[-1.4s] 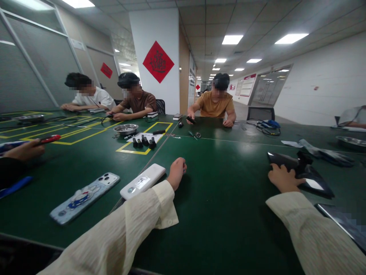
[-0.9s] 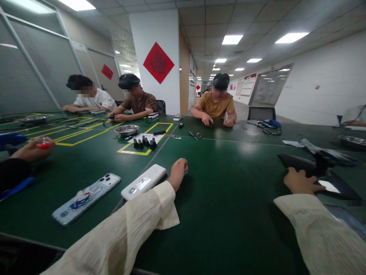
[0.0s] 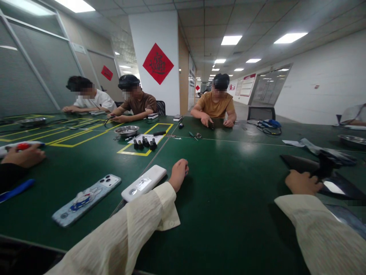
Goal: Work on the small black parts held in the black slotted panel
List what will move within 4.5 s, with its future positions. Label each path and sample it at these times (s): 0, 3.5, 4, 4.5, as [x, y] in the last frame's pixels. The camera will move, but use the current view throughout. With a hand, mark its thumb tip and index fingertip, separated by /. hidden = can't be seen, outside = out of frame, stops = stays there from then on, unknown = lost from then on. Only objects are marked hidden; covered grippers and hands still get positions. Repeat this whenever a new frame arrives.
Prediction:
black slotted panel: [325, 178] [299, 166] stops
right hand: [292, 174]/[293, 174] [316, 158]/[323, 160] unknown

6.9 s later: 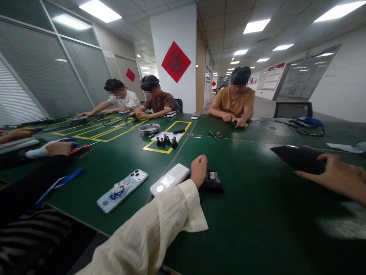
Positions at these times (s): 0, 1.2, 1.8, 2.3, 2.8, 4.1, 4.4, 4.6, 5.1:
black slotted panel: [309, 164] [250, 197] [250, 197] [250, 197] [252, 196] [267, 191] stops

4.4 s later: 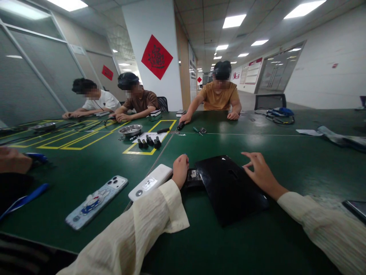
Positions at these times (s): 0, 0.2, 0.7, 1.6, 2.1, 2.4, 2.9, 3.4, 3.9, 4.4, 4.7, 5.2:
small black hinge bracket: [194, 177] [194, 177] [194, 177] [194, 177] [195, 181] [211, 182] [237, 161] [237, 163] [234, 165] stops
small silver screw: hidden hidden hidden [245, 165] [245, 165] [245, 165] hidden hidden hidden [246, 165] [245, 164] [244, 150]
right hand: [246, 165]/[241, 154] [248, 167]/[243, 162] [247, 166]/[241, 160] [216, 181]/[210, 172] [199, 200]/[183, 191] [216, 184]/[198, 172] [237, 155]/[228, 151] [233, 161]/[230, 155] [227, 162]/[225, 157] [243, 160]/[250, 167] [243, 161]/[247, 166] [244, 152]/[248, 159]

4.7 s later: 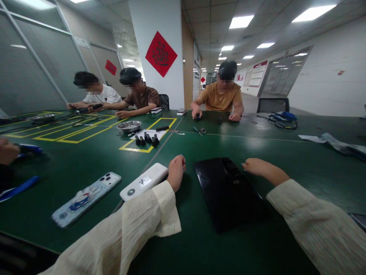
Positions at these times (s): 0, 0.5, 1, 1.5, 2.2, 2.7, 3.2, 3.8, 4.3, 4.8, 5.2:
black slotted panel: [226, 193] [226, 193] [226, 193] [226, 193] [225, 194] [217, 177] [225, 173] [218, 176] [217, 177] [215, 177] [209, 177]
small black hinge bracket: [232, 170] [232, 170] hidden hidden [227, 167] [231, 169] hidden hidden hidden [231, 179] [225, 177]
small silver screw: [244, 168] [244, 154] [201, 174] [200, 170] [187, 157] [186, 158] [198, 165] hidden hidden hidden hidden
left hand: [183, 159]/[183, 164] [185, 158]/[185, 166] [202, 172]/[201, 185] [202, 171]/[201, 180] [187, 158]/[189, 163] [185, 156]/[188, 167] [200, 166]/[199, 171] [203, 171]/[201, 176] [205, 172]/[203, 178] [205, 170]/[201, 178] [203, 169]/[203, 174]
right hand: [242, 165]/[246, 170] [244, 155]/[247, 163] [208, 179]/[206, 177] [205, 175]/[205, 176] [224, 165]/[220, 161] [235, 159]/[230, 156] [235, 167]/[232, 164] [228, 170]/[225, 166] stops

